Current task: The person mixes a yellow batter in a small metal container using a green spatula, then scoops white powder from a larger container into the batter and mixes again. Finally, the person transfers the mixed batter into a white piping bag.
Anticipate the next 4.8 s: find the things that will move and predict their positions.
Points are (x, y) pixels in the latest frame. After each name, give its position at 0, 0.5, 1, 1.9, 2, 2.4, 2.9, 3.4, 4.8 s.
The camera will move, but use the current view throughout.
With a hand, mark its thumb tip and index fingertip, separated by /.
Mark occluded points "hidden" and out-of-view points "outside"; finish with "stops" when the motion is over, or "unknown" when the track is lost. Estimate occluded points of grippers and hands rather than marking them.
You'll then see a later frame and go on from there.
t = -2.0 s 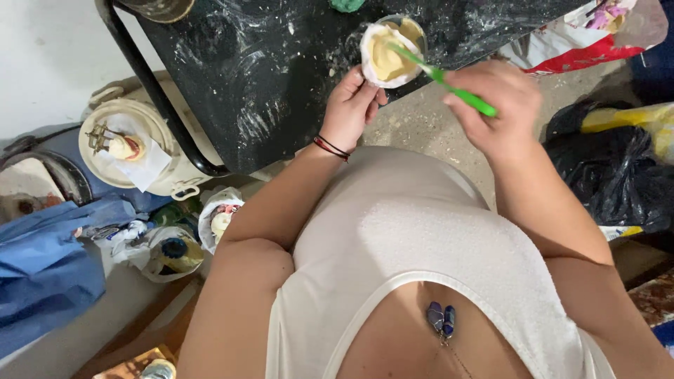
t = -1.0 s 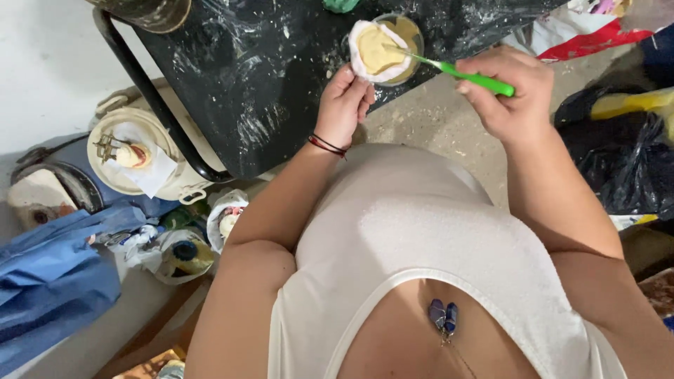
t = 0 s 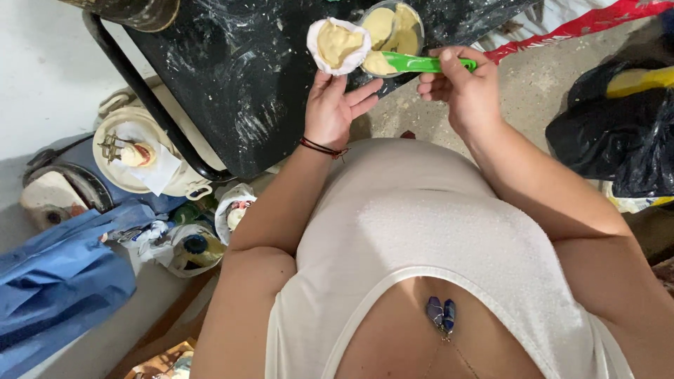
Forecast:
green spatula: (419, 64) (447, 44) (444, 71) (425, 65) (436, 73) (450, 83) (445, 68) (444, 62) (415, 52)
white mold filled with yellow batter: (338, 45) (354, 48) (373, 48) (381, 45) (380, 52) (373, 49) (378, 49) (378, 48) (334, 39)
left hand: (342, 75)/(341, 56) (344, 76)/(349, 66) (361, 77)/(365, 81) (365, 77)/(371, 84) (364, 77)/(369, 84) (356, 76)/(361, 83) (360, 77)/(367, 80) (357, 75)/(366, 74) (332, 65)/(332, 47)
right hand: (443, 52)/(431, 58) (475, 52)/(469, 41) (445, 92)/(448, 75) (433, 86)/(433, 70) (437, 89)/(437, 73) (454, 101)/(456, 86) (458, 84)/(459, 73) (456, 78)/(458, 66) (420, 63)/(420, 50)

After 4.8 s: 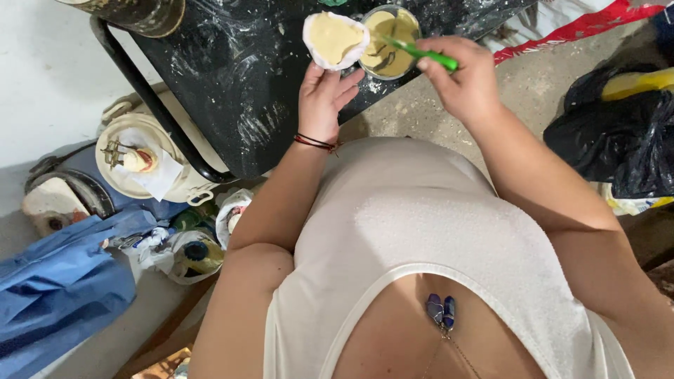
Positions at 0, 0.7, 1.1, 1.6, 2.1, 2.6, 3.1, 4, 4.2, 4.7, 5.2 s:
green spatula: (414, 49) (451, 41) (422, 63) (435, 49) (438, 49) (465, 62) (451, 56) (445, 42) (414, 51) (421, 54) (421, 54)
white mold filled with yellow batter: (335, 40) (340, 43) (370, 46) (372, 47) (369, 42) (365, 42) (367, 44) (358, 35) outside outside outside
left hand: (333, 65)/(333, 48) (336, 72)/(335, 58) (358, 74)/(363, 73) (360, 75)/(366, 72) (358, 73)/(365, 67) (352, 69)/(358, 52) (356, 72)/(362, 63) (349, 67)/(355, 65) (344, 29)/(351, 33) outside outside
right hand: (419, 60)/(419, 47) (480, 37)/(465, 40) (438, 83)/(440, 65) (444, 64)/(447, 48) (452, 64)/(454, 50) (475, 75)/(477, 58) (466, 75)/(468, 57) (474, 31)/(466, 34) (436, 47)/(446, 31) (514, 69)/(524, 45) (513, 69)/(518, 51)

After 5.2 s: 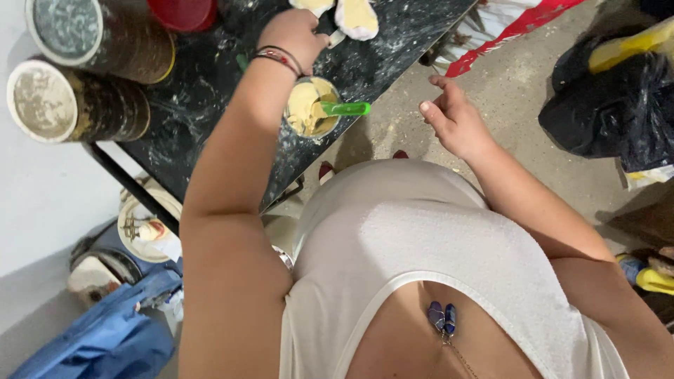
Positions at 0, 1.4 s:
green spatula: (341, 108) (255, 171)
small metal batter container: (312, 107) (243, 171)
left hand: (327, 35)/(315, 28) (215, 181)/(227, 159)
right hand: (423, 105)/(429, 85) (273, 162)/(265, 162)

